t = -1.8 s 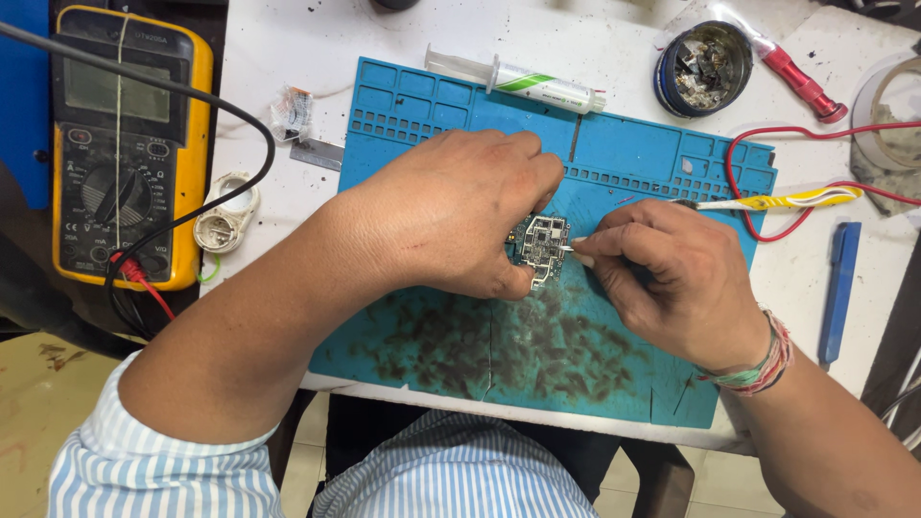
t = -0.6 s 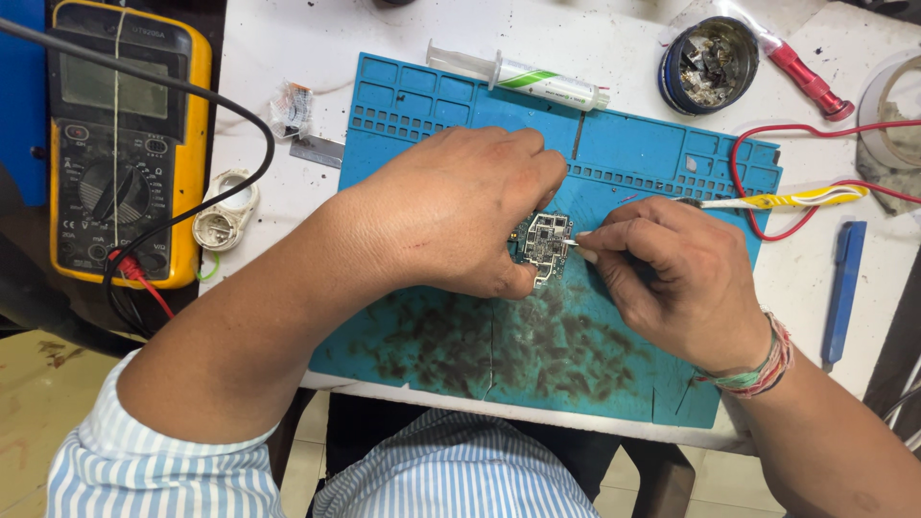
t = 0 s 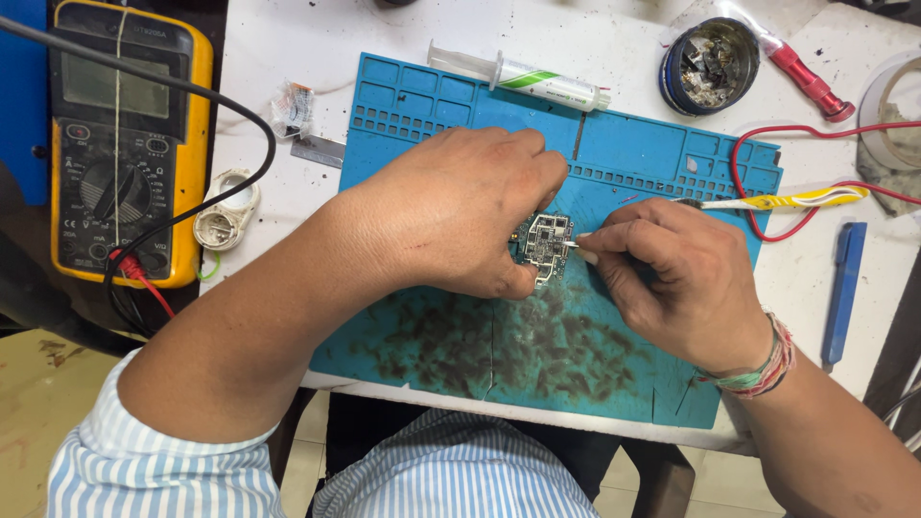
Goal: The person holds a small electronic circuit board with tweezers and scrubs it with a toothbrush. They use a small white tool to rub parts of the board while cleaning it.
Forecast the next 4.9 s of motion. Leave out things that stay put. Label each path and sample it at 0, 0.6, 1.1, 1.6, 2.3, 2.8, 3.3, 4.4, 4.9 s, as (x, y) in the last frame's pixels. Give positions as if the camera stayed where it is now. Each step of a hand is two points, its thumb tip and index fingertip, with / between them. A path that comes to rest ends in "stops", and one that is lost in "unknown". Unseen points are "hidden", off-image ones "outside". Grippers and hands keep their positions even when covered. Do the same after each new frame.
curved metal tweezers: (577, 245) (575, 245) (650, 186) (675, 134) stops
white and yellow toothbrush: (770, 201) (770, 201) (770, 201) (755, 200) (629, 236) (605, 240) (602, 236) (628, 234) (624, 241)
right hand: (597, 255)/(593, 244) (596, 253)/(592, 245) (663, 207)/(681, 175) (755, 221)/(778, 182) (644, 256)/(628, 224) (630, 266)/(595, 241) (636, 263)/(591, 233) stops

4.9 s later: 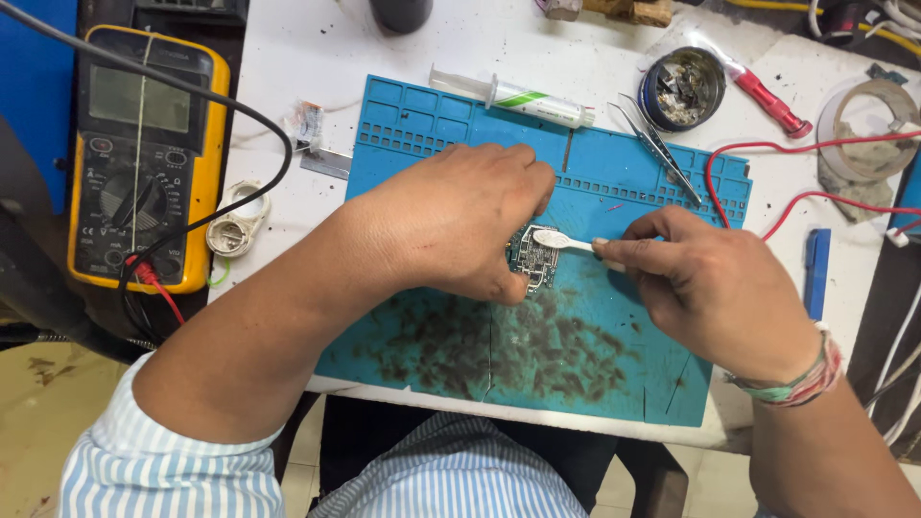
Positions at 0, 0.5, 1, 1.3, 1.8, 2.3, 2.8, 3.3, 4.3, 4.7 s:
white and yellow toothbrush: (616, 252) (618, 249) (619, 255) (614, 250) (618, 251) (650, 226) (633, 260) (617, 266) (635, 253) (614, 267)
left hand: (510, 288)/(523, 205) (516, 296)/(491, 218) (512, 294)/(485, 222) (512, 295)/(482, 224) (509, 292)/(488, 219) (529, 300)/(516, 195) (518, 292)/(540, 218) (516, 291)/(539, 223) stops
right hand: (632, 276)/(589, 246) (630, 273)/(595, 246) (626, 271)/(594, 248) (625, 268)/(597, 248) (623, 266)/(601, 247) (634, 229)/(646, 217) (615, 267)/(645, 251) (609, 266)/(665, 252) (611, 266)/(667, 256) (601, 266)/(661, 256)

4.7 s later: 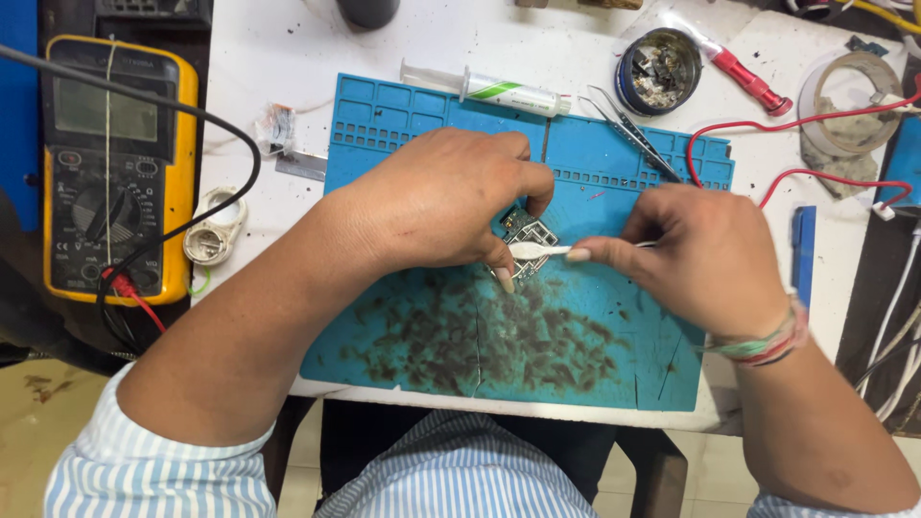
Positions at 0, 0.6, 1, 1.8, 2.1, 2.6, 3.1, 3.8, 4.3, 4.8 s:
white and yellow toothbrush: (602, 249) (620, 244) (600, 245) (604, 243) (598, 246) (607, 253) (607, 262) (587, 266) (584, 258) (604, 241)
right hand: (589, 249)/(648, 236) (605, 248)/(662, 238) (597, 254)/(648, 240) (594, 252)/(646, 240) (596, 253)/(647, 239) (588, 262)/(641, 247) (579, 274)/(641, 261) (576, 275)/(634, 261) (566, 266)/(627, 253) (569, 253)/(628, 243)

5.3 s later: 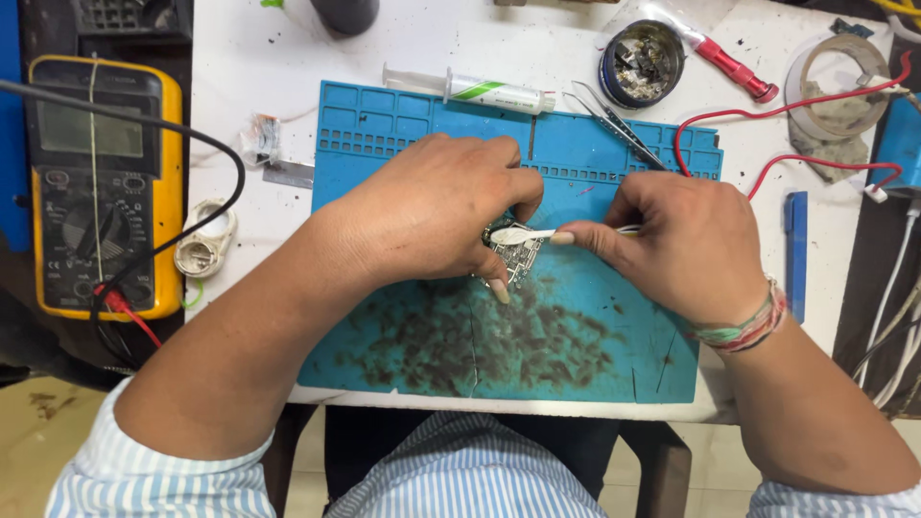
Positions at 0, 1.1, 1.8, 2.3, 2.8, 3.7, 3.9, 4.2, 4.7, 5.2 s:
white and yellow toothbrush: (581, 233) (585, 227) (575, 255) (599, 243) (588, 251) (579, 253) (570, 254) (570, 249) (604, 231) (587, 238)
right hand: (558, 252)/(613, 240) (555, 251)/(611, 239) (572, 255)/(625, 243) (585, 252)/(640, 243) (581, 253)/(631, 236) (568, 260)/(619, 242) (567, 260)/(616, 244) (566, 251)/(617, 235) (572, 248)/(626, 233) (575, 252)/(628, 240)

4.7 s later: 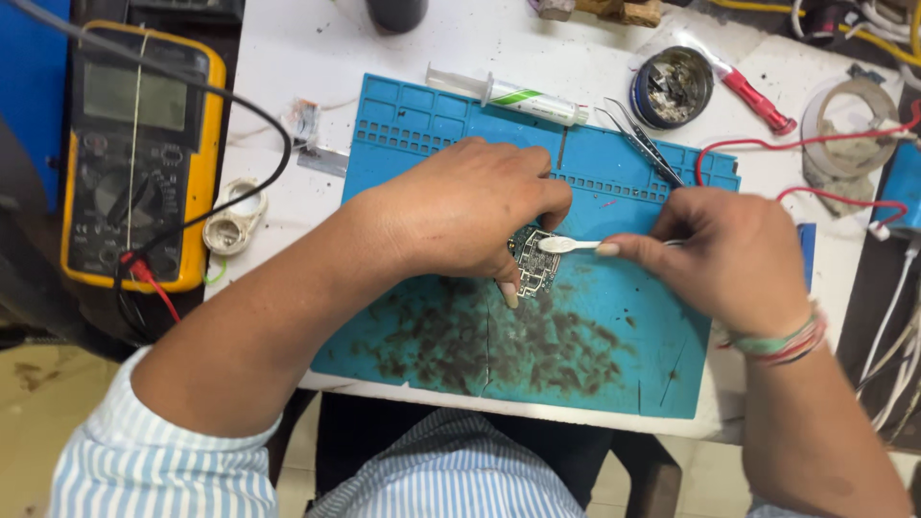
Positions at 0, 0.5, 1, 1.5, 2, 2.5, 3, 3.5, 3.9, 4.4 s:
small circuit board: (532, 260) (532, 259) (530, 266) (534, 263) (533, 264) (528, 266) (530, 267) (531, 268) (537, 269) (541, 295)
white and yellow toothbrush: (626, 245) (609, 250) (591, 250) (624, 248) (601, 252) (585, 253) (618, 244) (587, 258) (607, 260) (604, 289)
left hand: (507, 296)/(541, 223) (508, 294)/(540, 223) (507, 300)/(540, 225) (508, 296)/(536, 224) (512, 297)/(540, 223) (507, 305)/(530, 227) (510, 306)/(530, 226) (510, 308)/(526, 227) (507, 306)/(525, 225) (530, 327)/(541, 245)
right hand: (594, 259)/(648, 248) (597, 263)/(648, 255) (585, 254)/(641, 246) (593, 259)/(649, 253) (590, 262)/(641, 256) (581, 259)/(634, 250) (587, 258)/(642, 251) (581, 263)/(632, 253) (608, 280)/(654, 270) (595, 280)/(646, 265)

